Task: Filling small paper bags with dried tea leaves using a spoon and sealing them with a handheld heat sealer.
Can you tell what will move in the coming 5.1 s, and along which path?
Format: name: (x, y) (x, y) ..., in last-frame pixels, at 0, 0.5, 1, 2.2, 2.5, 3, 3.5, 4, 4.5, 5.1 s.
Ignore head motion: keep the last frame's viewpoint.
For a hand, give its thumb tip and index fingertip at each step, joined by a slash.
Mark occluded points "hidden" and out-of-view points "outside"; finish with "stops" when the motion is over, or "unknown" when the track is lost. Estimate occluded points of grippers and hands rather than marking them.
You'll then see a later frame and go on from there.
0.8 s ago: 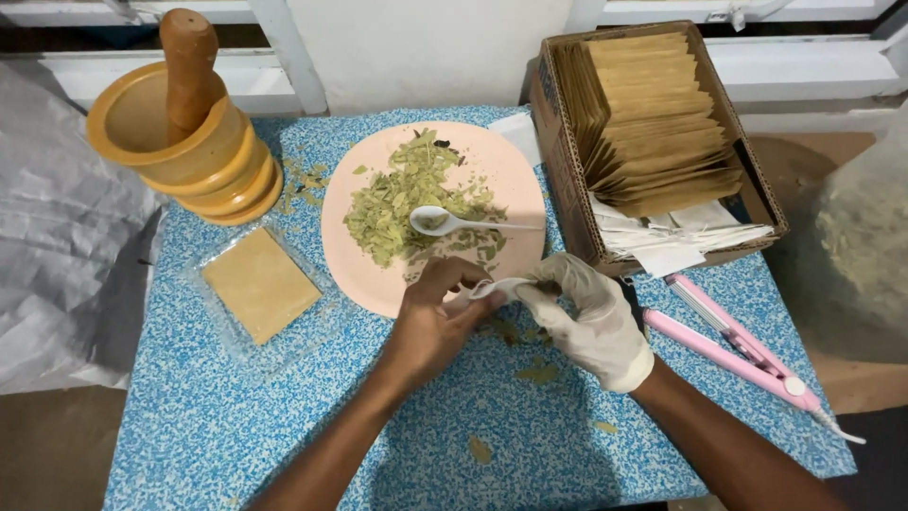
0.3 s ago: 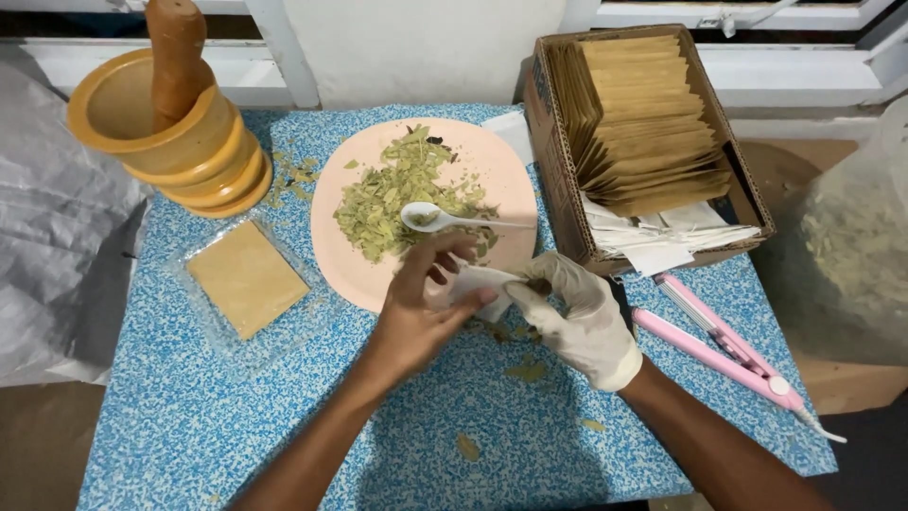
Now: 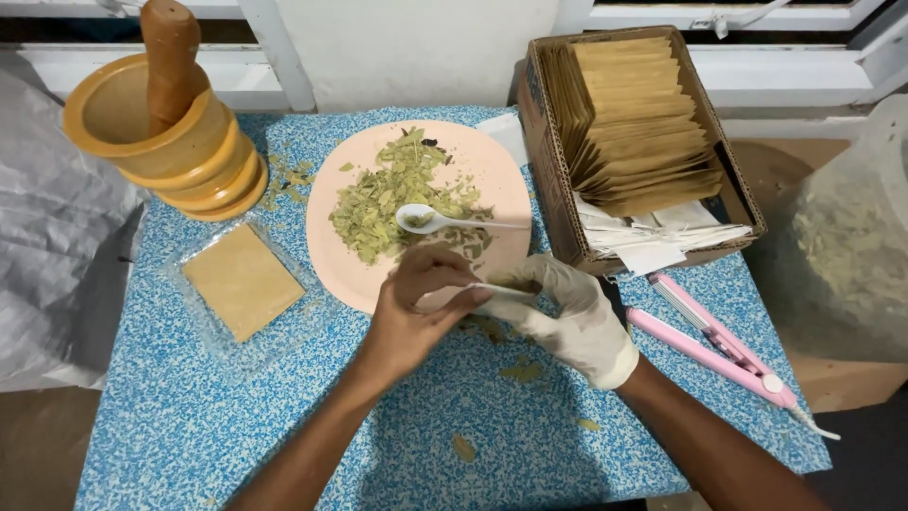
small white tea bag: (502, 299) (492, 305) (504, 311) (502, 311) (504, 311) (512, 310) (523, 296) (508, 317) stops
left hand: (481, 287)/(473, 283) (483, 289)/(480, 286) (490, 303)/(488, 299) (480, 293)/(482, 288) (481, 299)/(485, 292) (483, 302)/(493, 303) (440, 262)/(449, 248) (494, 310)/(488, 282) (494, 307)/(488, 296) (501, 313)/(488, 252)
right hand: (490, 298)/(499, 299) (499, 296)/(504, 298) (487, 302)/(493, 301) (505, 304)/(509, 289) (511, 291)/(510, 278) (524, 270)/(520, 264) (517, 280)/(517, 281) (495, 293)/(504, 297) stops

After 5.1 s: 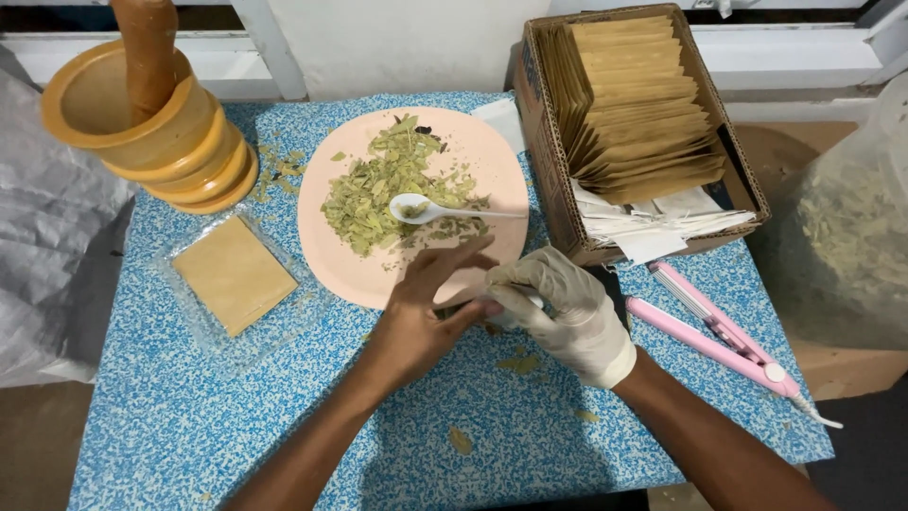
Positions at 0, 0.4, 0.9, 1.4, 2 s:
left hand: (496, 307)/(483, 245) (488, 301)/(483, 282) (484, 297)/(485, 292) stops

